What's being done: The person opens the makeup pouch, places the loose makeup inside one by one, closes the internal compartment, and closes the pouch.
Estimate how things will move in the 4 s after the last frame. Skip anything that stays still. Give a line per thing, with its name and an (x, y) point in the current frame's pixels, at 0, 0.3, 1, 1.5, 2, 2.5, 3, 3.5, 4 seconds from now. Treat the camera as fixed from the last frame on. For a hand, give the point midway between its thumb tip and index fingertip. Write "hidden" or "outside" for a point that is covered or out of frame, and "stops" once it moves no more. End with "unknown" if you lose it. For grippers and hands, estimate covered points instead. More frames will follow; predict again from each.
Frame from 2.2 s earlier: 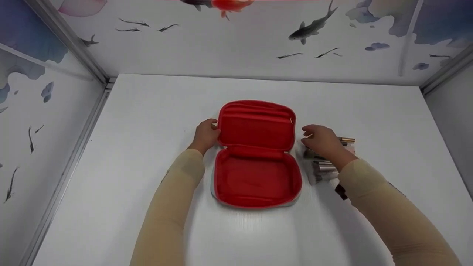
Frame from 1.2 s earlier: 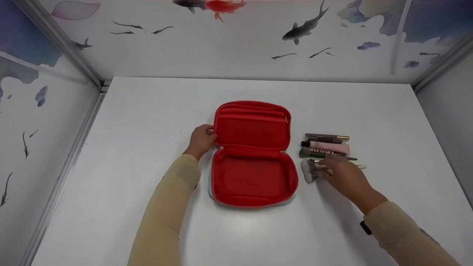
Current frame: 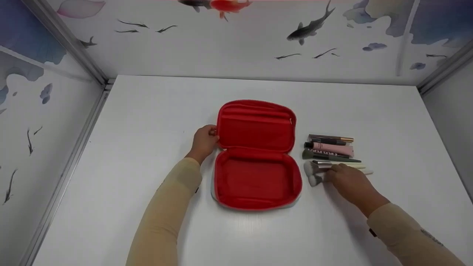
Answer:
slim makeup brush with small white head: (322, 179) (323, 178) (323, 146) (302, 126) (283, 114) (270, 108) (265, 110) (263, 101) (253, 103)
right hand: (331, 180) (328, 177) (323, 150) (302, 130) (285, 117) (271, 109) (266, 110) (263, 100) (258, 107)

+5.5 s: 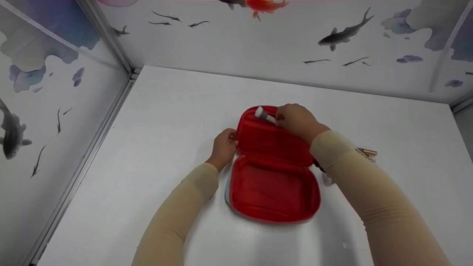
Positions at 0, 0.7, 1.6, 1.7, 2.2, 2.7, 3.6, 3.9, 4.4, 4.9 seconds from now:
slim makeup brush with small white head: (273, 120) (269, 127) (263, 130) (261, 130) (256, 135) (255, 137) (275, 145) stops
right hand: (279, 124) (274, 134) (265, 136) (263, 137) (260, 139) (256, 137) (291, 131) (309, 141) (324, 158) (340, 173)

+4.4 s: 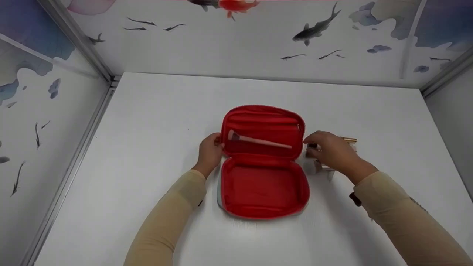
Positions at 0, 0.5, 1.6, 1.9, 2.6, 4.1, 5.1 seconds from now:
large fluffy powder brush with cream handle: (324, 166) (324, 166) (326, 164) (326, 163) (330, 156) (272, 123) (254, 113)
right hand: (307, 149) (324, 162) (324, 168) (323, 168) (327, 159) (271, 123) (255, 116)

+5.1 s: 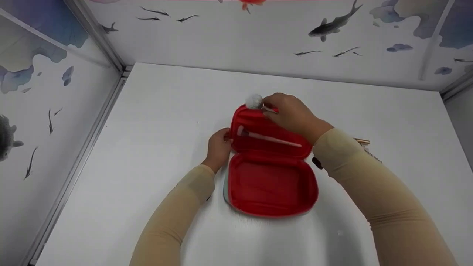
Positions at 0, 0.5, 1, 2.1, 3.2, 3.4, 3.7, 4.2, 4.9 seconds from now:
large fluffy powder brush with cream handle: (270, 109) (270, 110) (269, 107) (268, 118) (269, 128) (268, 128) (266, 137) (264, 140) (273, 140)
right hand: (266, 112) (270, 112) (271, 111) (270, 122) (269, 129) (266, 129) (268, 134) (267, 135) (273, 123)

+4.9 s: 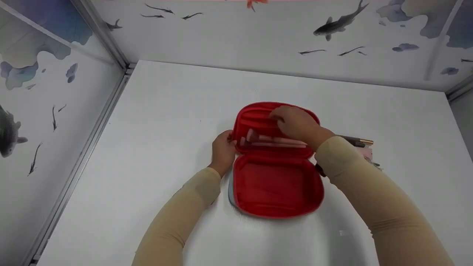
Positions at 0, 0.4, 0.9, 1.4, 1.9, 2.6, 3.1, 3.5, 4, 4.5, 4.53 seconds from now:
thin eyeshadow brush with dark tip: hidden (343, 164) (343, 164) (343, 164) (343, 164) (348, 165) (346, 168) (346, 169) (346, 165) (339, 144) (339, 143)
right hand: (276, 122) (301, 128) (329, 144) (342, 155) (345, 165) (345, 167) (343, 168) (341, 170) (339, 167) (336, 146) (336, 144)

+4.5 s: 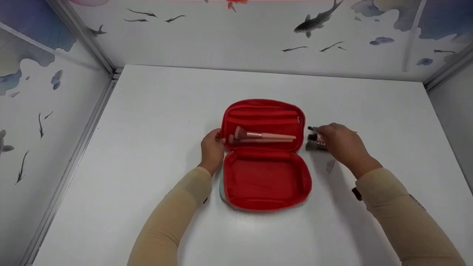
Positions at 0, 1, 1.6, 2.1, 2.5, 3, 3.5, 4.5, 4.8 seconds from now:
thin eyeshadow brush with dark tip: (320, 132) (300, 112) (274, 107) (261, 107) (257, 108) (256, 111) (257, 117) (259, 130) (260, 130)
right hand: (320, 136) (299, 114) (275, 110) (262, 111) (258, 113) (259, 117) (261, 120) (263, 130) (262, 129)

